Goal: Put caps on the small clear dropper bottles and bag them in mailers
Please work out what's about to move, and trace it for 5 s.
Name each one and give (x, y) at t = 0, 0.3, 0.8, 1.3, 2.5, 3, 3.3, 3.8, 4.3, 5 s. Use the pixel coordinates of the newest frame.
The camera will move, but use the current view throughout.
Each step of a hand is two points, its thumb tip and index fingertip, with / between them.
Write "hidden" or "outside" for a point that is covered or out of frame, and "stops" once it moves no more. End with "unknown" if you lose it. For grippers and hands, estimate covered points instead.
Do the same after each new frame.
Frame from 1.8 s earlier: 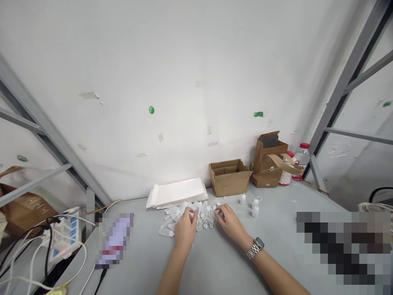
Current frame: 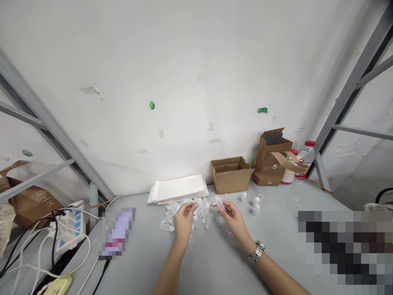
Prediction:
small clear dropper bottle: (220, 204) (214, 211) (207, 216) stops
small translucent dropper tip: (195, 206) (194, 202) (202, 208) (205, 210) (206, 213) (206, 210) (206, 211) stops
left hand: (196, 205)/(196, 205) (191, 204)/(191, 201) (200, 206)/(201, 203) (204, 208)/(206, 206) stops
right hand: (219, 208)/(218, 204) (214, 214)/(213, 209) (208, 223)/(207, 217) (210, 221)/(208, 215) (208, 221)/(210, 224) (209, 220)/(209, 222) (209, 219)/(208, 225) (208, 220)/(208, 224) (210, 221)/(211, 221) (214, 221)/(211, 224)

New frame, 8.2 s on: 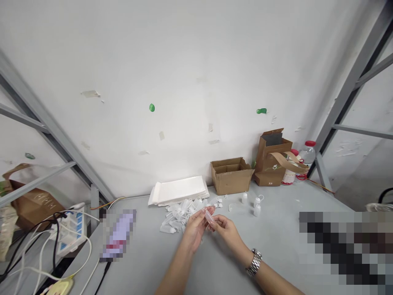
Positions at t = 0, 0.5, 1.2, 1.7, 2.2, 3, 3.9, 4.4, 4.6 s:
small clear dropper bottle: (209, 218) (210, 215) (215, 210) (216, 212) (209, 215) (216, 210) (207, 219) (211, 221) (211, 221)
white bottle cap with tether: hidden hidden hidden hidden hidden (194, 209) (202, 214) (206, 215) (206, 215)
small translucent dropper tip: (206, 212) (205, 209) (212, 205) (212, 208) (212, 207) (212, 206) hidden hidden hidden
left hand: (206, 211)/(209, 208) (204, 208)/(211, 206) (182, 203)/(180, 204) (202, 221)/(204, 218) (205, 224)/(207, 225) (196, 208)/(194, 211) (201, 209)/(201, 207) (205, 211)/(204, 206) (205, 211)/(204, 207)
right hand: (209, 221)/(208, 224) (215, 215)/(211, 226) (218, 209)/(214, 216) (215, 213)/(213, 213) (213, 220)/(210, 213) (218, 214)/(215, 213) (209, 222)/(211, 230) (210, 225)/(213, 228) (210, 225)/(213, 228)

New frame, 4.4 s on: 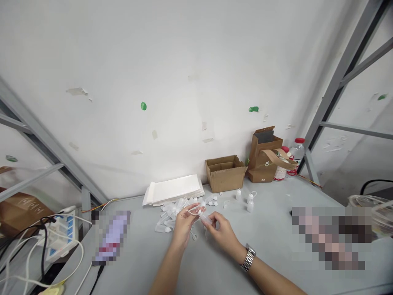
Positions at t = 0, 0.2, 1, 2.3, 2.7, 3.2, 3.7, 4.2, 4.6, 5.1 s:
left hand: (200, 209)/(198, 204) (199, 209)/(199, 205) (198, 208)/(198, 207) (200, 208)/(200, 208) (200, 209)/(199, 209) (200, 209)/(199, 209) (200, 210)/(199, 212) (199, 208)/(196, 210) (198, 208)/(196, 210) (200, 209)/(199, 210)
right hand: (205, 222)/(208, 225) (205, 222)/(208, 226) (205, 218)/(206, 226) (208, 214)/(206, 220) (208, 215)/(206, 221) (209, 216)/(204, 225) (208, 216)/(205, 228) (205, 217)/(206, 218) (208, 210)/(205, 227) (206, 214)/(208, 221)

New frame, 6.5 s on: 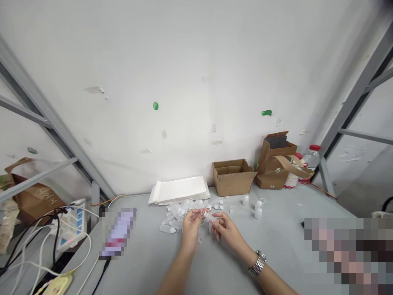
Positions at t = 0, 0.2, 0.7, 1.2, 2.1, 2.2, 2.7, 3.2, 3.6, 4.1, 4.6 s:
white bottle cap with tether: (206, 215) (207, 214) (208, 214) (208, 216) (210, 216) (207, 214) (208, 214) (208, 215) (212, 215) (214, 209) (206, 219)
left hand: (205, 212)/(202, 213) (206, 212)/(204, 214) (206, 212)/(207, 209) (207, 213)/(207, 211) (208, 213)/(209, 211) (206, 211)/(207, 209) (205, 211)/(207, 209) (206, 212)/(207, 211) (211, 216)/(211, 211) (207, 215)/(207, 215) (196, 207)/(193, 202)
right hand: (212, 220)/(212, 219) (212, 220)/(215, 223) (213, 220)/(215, 220) (215, 217)/(216, 227) (217, 213)/(212, 223) (215, 217)/(211, 216) (212, 222)/(212, 221) (212, 221)/(212, 225) (217, 215)/(217, 232) (221, 210)/(219, 224) (215, 216)/(214, 234)

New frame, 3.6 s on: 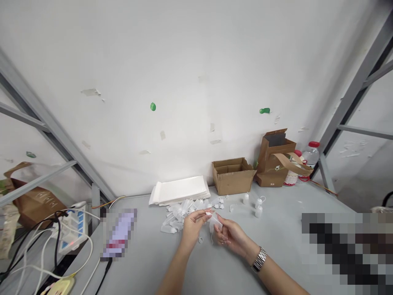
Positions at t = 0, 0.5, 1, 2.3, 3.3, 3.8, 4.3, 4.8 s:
small clear dropper bottle: (216, 221) (217, 214) (211, 223) (212, 222) (210, 223) (283, 211) (272, 212) (265, 216)
white bottle cap with tether: (212, 215) (214, 208) (207, 219) (208, 218) (207, 219) (283, 207) (273, 208) (267, 215)
left hand: (211, 216)/(211, 210) (208, 214)/(208, 215) (196, 207)/(193, 202) (204, 211)/(203, 210) (206, 211)/(205, 208) (201, 209)/(204, 202) (199, 207)/(200, 203) (201, 209)/(197, 207)
right hand: (217, 214)/(217, 231) (221, 210)/(219, 223) (215, 215)/(214, 233) (214, 216)/(219, 230) (212, 224)/(212, 231) (275, 212)/(278, 215) (271, 215)/(274, 212) (242, 214)/(239, 212)

